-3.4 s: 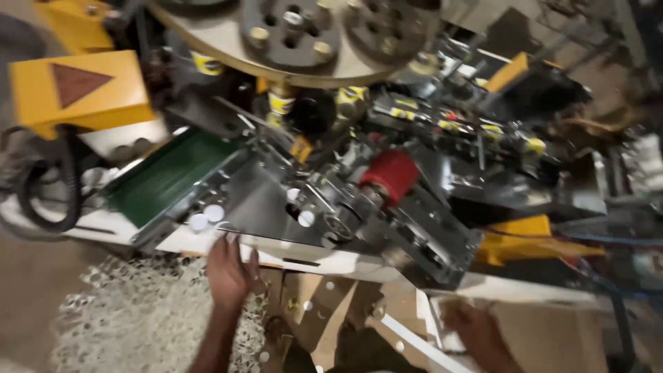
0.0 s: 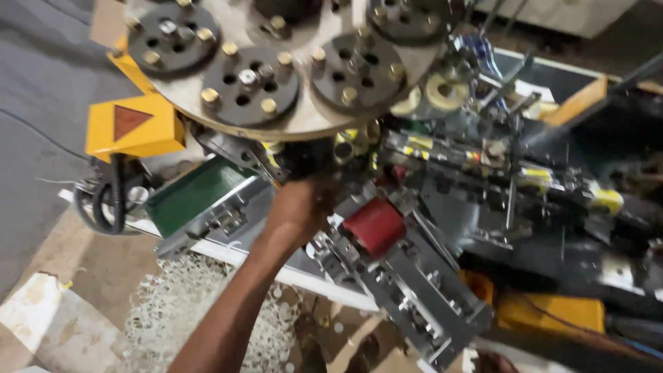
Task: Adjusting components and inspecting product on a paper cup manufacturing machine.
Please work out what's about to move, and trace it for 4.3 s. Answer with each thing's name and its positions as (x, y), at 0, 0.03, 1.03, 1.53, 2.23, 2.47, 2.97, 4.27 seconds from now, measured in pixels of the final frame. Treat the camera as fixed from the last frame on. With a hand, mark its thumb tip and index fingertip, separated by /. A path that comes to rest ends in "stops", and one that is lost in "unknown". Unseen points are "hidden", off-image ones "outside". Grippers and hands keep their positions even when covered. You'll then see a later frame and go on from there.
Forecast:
white paper strip: outside outside (464, 348) outside (446, 357) (435, 359) (456, 348) (414, 318)
left hand: (326, 213)/(331, 206) (326, 218)/(331, 207) (416, 280)/(429, 264) (406, 247)/(393, 198) (419, 287)/(443, 280) (426, 290)/(438, 280) (422, 284)/(421, 282) outside/(551, 372)
right hand: outside/(483, 367) outside/(483, 367) (473, 345)/(468, 346) (451, 270)/(453, 269) (461, 334)/(455, 328) (450, 333)/(448, 322) (462, 346)/(458, 327) unknown

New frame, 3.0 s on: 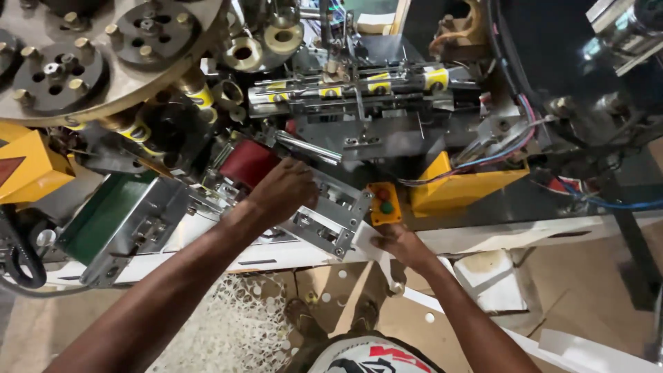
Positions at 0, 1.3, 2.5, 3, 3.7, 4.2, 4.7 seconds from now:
white paper strip: (370, 242) (275, 212) (328, 216) (318, 209) (282, 206) (291, 203) (341, 193)
left hand: (308, 197)/(307, 196) (380, 227)/(379, 202) (324, 227)/(322, 206) (289, 221)/(285, 215) (189, 190)/(192, 188) (194, 220)/(200, 218) (294, 202)/(314, 205)

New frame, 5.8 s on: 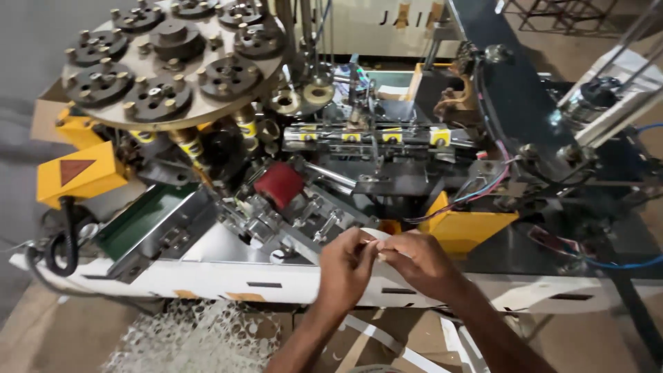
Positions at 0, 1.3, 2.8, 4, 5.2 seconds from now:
white paper strip: (373, 238) (435, 172) (378, 231) (360, 239) (352, 243)
left hand: (379, 242)/(374, 243) (421, 64)/(408, 70) (341, 230)/(354, 243) (215, 207)/(218, 206) (240, 190)/(249, 192)
right hand: (380, 258)/(379, 249) (447, 207)/(433, 200) (367, 227)/(376, 234) (331, 217)/(339, 227) (312, 212)/(325, 196)

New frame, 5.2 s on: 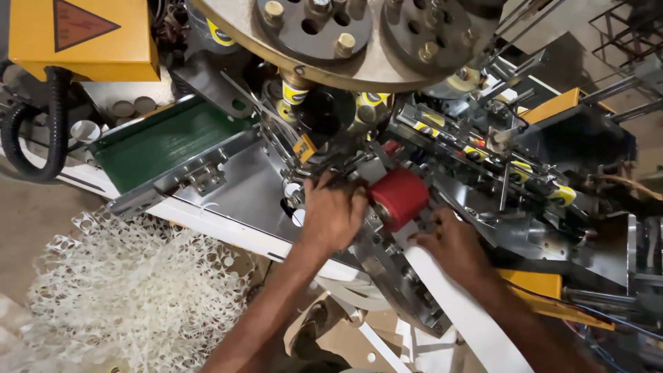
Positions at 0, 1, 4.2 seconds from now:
white paper strip: (461, 306) (463, 299) (469, 231)
left hand: (360, 192)/(362, 194) (350, 185)/(352, 168) (347, 213)/(350, 172)
right hand: (414, 237)/(435, 223) (417, 229)/(419, 223) (486, 243)/(491, 233)

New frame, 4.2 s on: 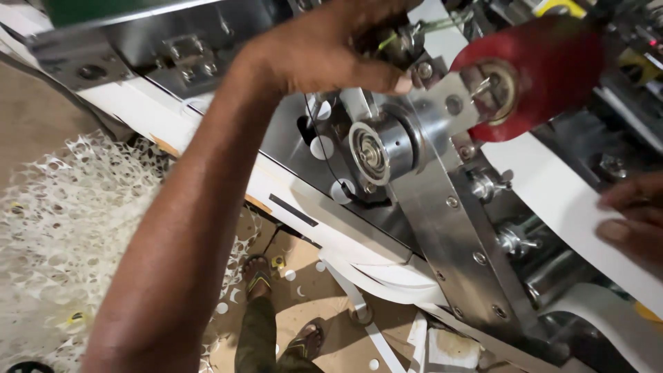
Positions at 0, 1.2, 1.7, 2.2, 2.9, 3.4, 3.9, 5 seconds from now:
white paper strip: (570, 207) hidden hidden (539, 275) (541, 296) (543, 302) (542, 310) (535, 298)
left hand: (401, 94)/(417, 29) outside outside outside outside outside outside outside

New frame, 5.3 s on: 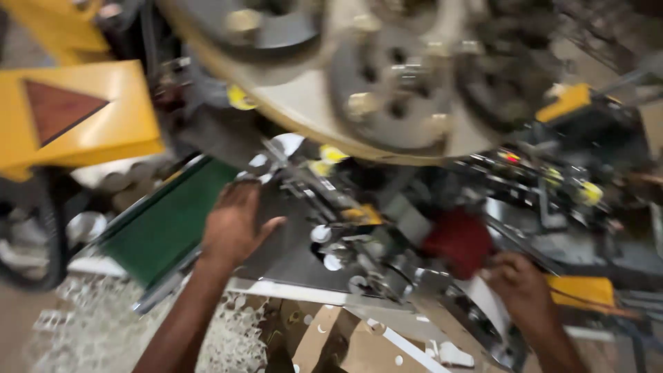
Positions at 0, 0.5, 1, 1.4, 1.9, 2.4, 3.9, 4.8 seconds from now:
white paper strip: (487, 300) (451, 281) (439, 275) (431, 271) (444, 284) (419, 280) (476, 293) (476, 293)
left hand: (284, 222)/(258, 180) (273, 210)/(253, 184) (265, 210)/(247, 193) (263, 212)/(246, 194) (247, 209)/(232, 188) (274, 180)/(272, 161) (259, 214)/(249, 189) (243, 211)/(230, 193)
right hand: (487, 278)/(493, 266) (487, 281)/(495, 269) (485, 309)/(489, 292) (478, 305)/(486, 297) (525, 338)/(527, 331) (467, 327)/(458, 306) (559, 268)/(548, 260) (547, 296)/(538, 291)

